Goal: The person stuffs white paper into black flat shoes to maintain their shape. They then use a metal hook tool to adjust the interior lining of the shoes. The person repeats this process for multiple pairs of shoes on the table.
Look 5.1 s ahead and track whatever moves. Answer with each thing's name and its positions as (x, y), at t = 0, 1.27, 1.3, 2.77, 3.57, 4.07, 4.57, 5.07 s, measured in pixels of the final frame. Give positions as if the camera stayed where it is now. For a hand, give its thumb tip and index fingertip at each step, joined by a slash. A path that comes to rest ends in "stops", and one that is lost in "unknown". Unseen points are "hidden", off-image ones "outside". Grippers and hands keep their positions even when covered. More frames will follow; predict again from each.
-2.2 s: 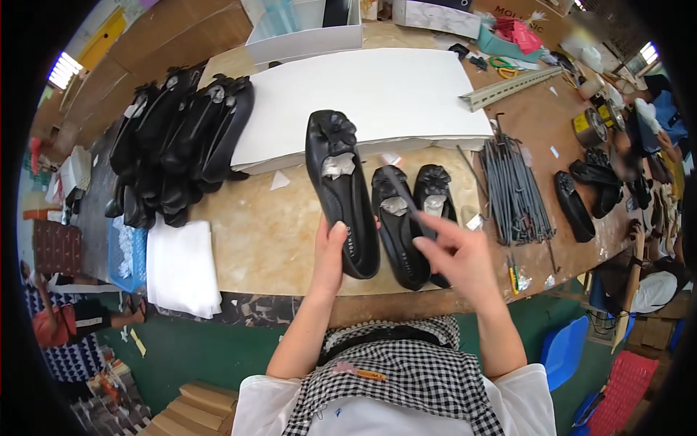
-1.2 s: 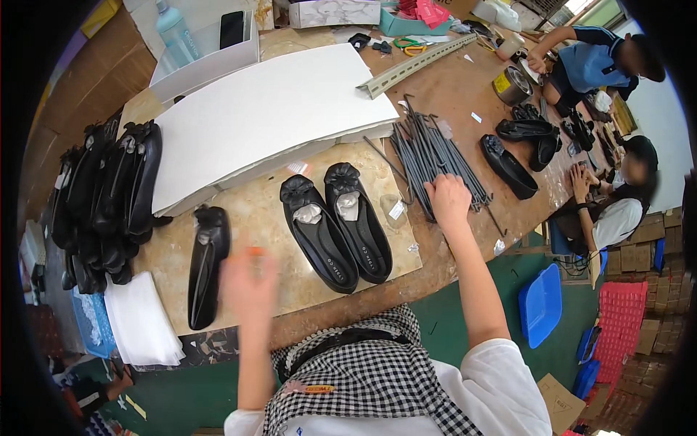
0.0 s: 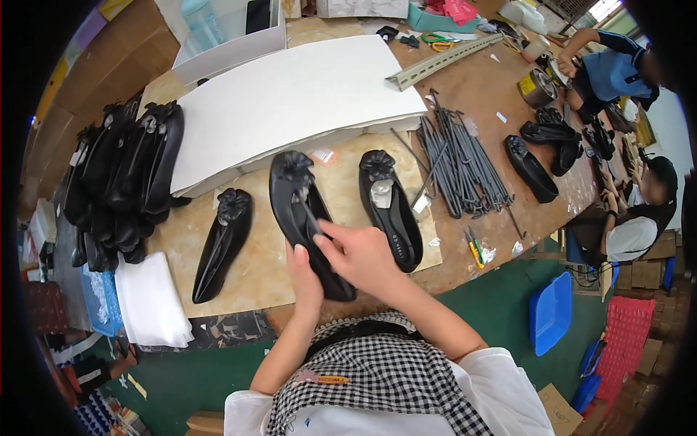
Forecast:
black flat shoe: (306, 223) (269, 237) (269, 237) hidden hidden hidden hidden hidden
black flat shoe: (391, 209) (328, 213) (330, 209) hidden hidden hidden hidden hidden
black flat shoe: (530, 168) (530, 168) (530, 168) (529, 170) (503, 137) (490, 146) (285, 228) (285, 228)
black flat shoe: (548, 133) (548, 133) (548, 133) (548, 133) (548, 133) (536, 175) (355, 260) (355, 260)
black flat shoe: hidden hidden hidden (573, 164) (578, 145) (554, 182) (384, 206) (390, 254)
left hand: (298, 244)/(300, 226) (336, 242)/(339, 227) (342, 242)/(341, 229) (134, 134)/(139, 126) (507, 201)/(525, 167) (489, 250)/(493, 218) (337, 217)/(334, 172) (373, 218)/(360, 214)
right hand: (322, 237)/(320, 226) (349, 234)/(349, 216) (346, 236)/(347, 220) (533, 178)/(541, 167) (551, 161)/(556, 156) (537, 200)/(540, 195) (378, 266)/(371, 247) (422, 220)/(415, 197)

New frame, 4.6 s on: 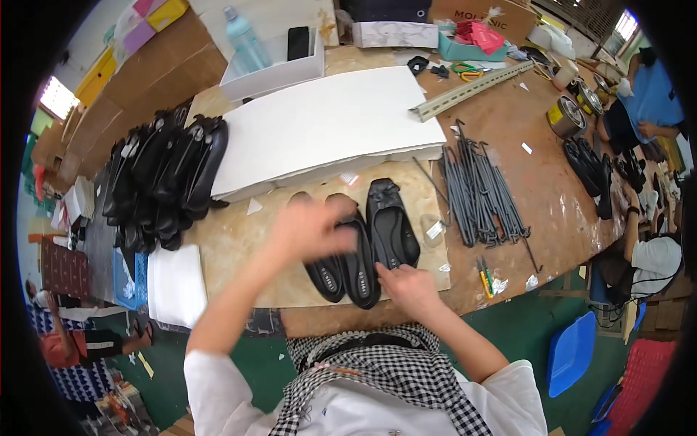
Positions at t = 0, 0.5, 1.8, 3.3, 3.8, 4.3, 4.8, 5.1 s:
black flat shoe: (322, 267) (322, 267) (322, 267) (322, 267) (322, 267) (322, 267) (288, 234) (283, 234)
black flat shoe: (357, 259) (357, 259) (357, 259) (337, 242) (342, 232) stops
black flat shoe: (392, 229) (389, 273) (389, 225) (384, 216) stops
white stuffing paper: hidden (356, 178) (386, 214) (373, 199) stops
white stuffing paper: hidden hidden hidden (341, 239) (341, 223) stops
white stuffing paper: hidden hidden hidden hidden (305, 133) (363, 278) (315, 245) (289, 248)
left hand: (347, 237)/(347, 196) (376, 239)/(365, 234) (399, 250)/(386, 238) (384, 307)/(372, 304) (319, 136)/(302, 121) (346, 273)/(337, 260) (340, 285)/(335, 278) (346, 291)/(337, 291)
right hand: (385, 285)/(380, 267) (423, 243)/(421, 222) (394, 220)/(400, 192) (347, 245)/(342, 228) (379, 238)/(380, 212) (352, 266)/(340, 254) (327, 247)/(309, 236) (293, 252)/(289, 236)

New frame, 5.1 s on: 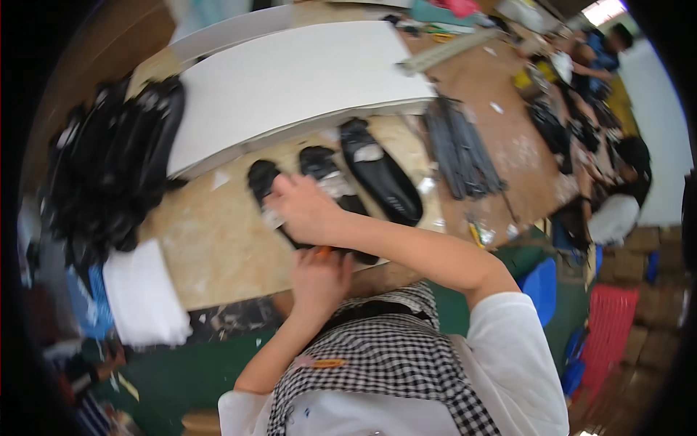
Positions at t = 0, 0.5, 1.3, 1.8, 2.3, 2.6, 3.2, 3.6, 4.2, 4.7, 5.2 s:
black flat shoe: (272, 198) (331, 203) (295, 213) (291, 201) (292, 216) (241, 208) (239, 234) stops
black flat shoe: (335, 194) (335, 194) (335, 194) (335, 194) (335, 194) (335, 194) (301, 190) (296, 193) (289, 196) (310, 198) (308, 189)
gray hooked rod: hidden hidden (460, 156) (311, 205) (296, 214) (276, 222) (236, 240) stops
gray hooked rod: hidden hidden hidden hidden hidden hidden (331, 189) (321, 189) (422, 203) (434, 242) (434, 242)
white stuffing paper: (335, 185) (335, 185) (335, 185) (335, 185) (335, 185) (335, 185) (299, 166) (293, 170) (282, 173) (304, 177) (306, 165)
white stuffing paper: (273, 216) (283, 193) (283, 193) (283, 179) (284, 192) (269, 196) (236, 206) stops
left hand: (348, 257)/(336, 259) (389, 301)/(392, 278) (286, 230)/(255, 208) (291, 222)/(289, 203) (274, 240)/(296, 223) (286, 220)/(257, 198) (284, 207)/(316, 197) (271, 216)/(307, 200) (254, 222)/(294, 204) (267, 220)/(314, 210) (281, 206)/(309, 188)
right hand: (281, 220)/(274, 201) (419, 161)/(415, 149) (459, 170)/(463, 158) (342, 241)/(334, 220) (317, 246)/(312, 225) (454, 153)/(463, 156) (368, 229)/(354, 209) (354, 224)/(345, 205) (442, 235)/(436, 222) (449, 162)/(456, 166) (376, 229)/(368, 210)

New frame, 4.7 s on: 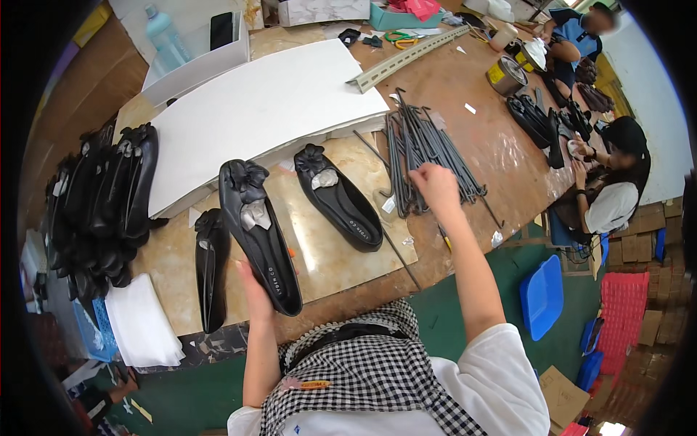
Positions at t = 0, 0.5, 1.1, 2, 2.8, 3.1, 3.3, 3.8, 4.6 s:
black flat shoe: (211, 269) (211, 269) (211, 269) (211, 269) (211, 269) (211, 269) (207, 272) (46, 284) hidden
black flat shoe: (260, 235) (259, 227) (271, 241) (249, 250) (249, 250) (249, 250) (250, 235) (35, 236) hidden
black flat shoe: (338, 198) (338, 198) (338, 198) (341, 193) (290, 230) (316, 247) (287, 267) (56, 233) hidden
gray hooked rod: (208, 272) (208, 272) (208, 272) (208, 272) (208, 272) (208, 272) (207, 290) hidden hidden
gray hooked rod: (400, 257) (400, 257) (400, 257) (400, 257) (400, 257) (400, 257) (389, 230) (392, 237) hidden
gray hooked rod: hidden (289, 228) (274, 225) (250, 255) (250, 255) (250, 255) (250, 239) hidden hidden
gray hooked rod: hidden hidden hidden hidden (299, 213) (321, 244) (288, 268) hidden hidden
white stuffing paper: (325, 179) (325, 179) (325, 179) (325, 179) (278, 196) hidden hidden hidden hidden
left hand: (228, 259)/(274, 244) (239, 245)/(267, 223) (251, 263)/(275, 240) (344, 220)/(308, 195) (283, 249)/(291, 224) (306, 263)/(289, 244) (268, 274)/(249, 252) (61, 268)/(55, 269) unknown
right hand: (412, 173)/(421, 175) (322, 258)/(313, 240) (289, 258)/(286, 242) (430, 171)/(435, 174) (315, 236)/(311, 216) (360, 244)/(361, 226) (404, 260)/(415, 253) (409, 259)/(414, 252) (482, 315)/(482, 311)

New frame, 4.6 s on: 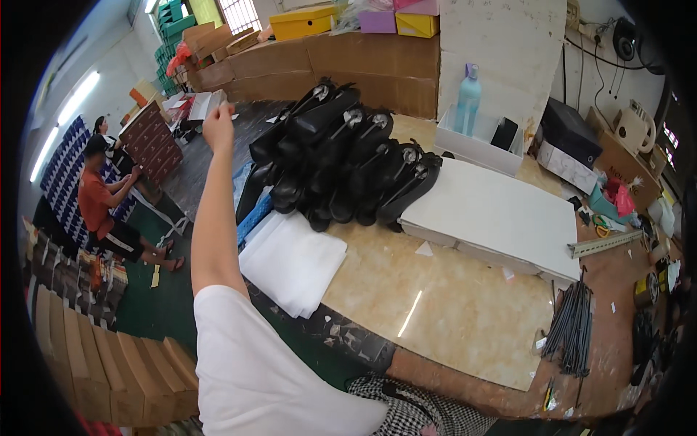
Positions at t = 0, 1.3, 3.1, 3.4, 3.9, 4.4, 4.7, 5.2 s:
black flat shoe: hidden hidden (655, 358) (651, 343) (618, 322) stops
black flat shoe: hidden hidden (657, 332) (657, 332) (634, 332) (593, 367) (548, 336) (473, 296)
black flat shoe: hidden hidden (659, 333) (659, 333) (644, 341) (627, 336) (581, 321) (544, 303)
left hand: (225, 102)/(229, 107) (550, 372)/(552, 367) (514, 317)/(518, 316) (557, 333)/(561, 332) (558, 340)/(564, 337) (616, 328)/(627, 310) (522, 216)/(522, 189) (441, 329)/(437, 300)
right hand: outside outside (633, 387)/(643, 382) (634, 354)/(634, 355) (630, 343)/(634, 343) (586, 356)/(588, 352) (536, 348)/(539, 342) (551, 325)/(553, 315)

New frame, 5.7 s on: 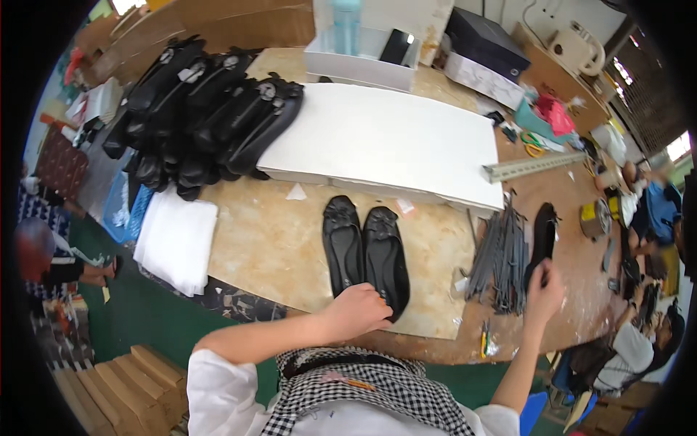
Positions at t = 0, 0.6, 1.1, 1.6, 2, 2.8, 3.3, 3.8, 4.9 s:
black flat shoe: (541, 245) (423, 308) (423, 308) (432, 258) (427, 250) stops
white stuffing paper: hidden (413, 209) (416, 290) (422, 253) hidden hidden (430, 241) stops
white stuffing paper: hidden hidden hidden hidden hidden (390, 275) (374, 244) (384, 241) hidden
left hand: (384, 329)/(375, 319) (438, 280)/(431, 271) (406, 256)/(419, 242) (418, 333)/(412, 324) (440, 244)/(443, 214) (383, 250)/(380, 217) (398, 329)/(388, 321) (421, 179)/(418, 148) (365, 302)/(360, 298)
right hand: (539, 268)/(542, 265) (468, 296)/(471, 264) (393, 302)/(423, 257) (409, 262)/(416, 244) (440, 265)/(453, 240) (386, 307)/(424, 242) (377, 248)/(377, 234) (395, 261)/(403, 236) (360, 266)/(351, 251)

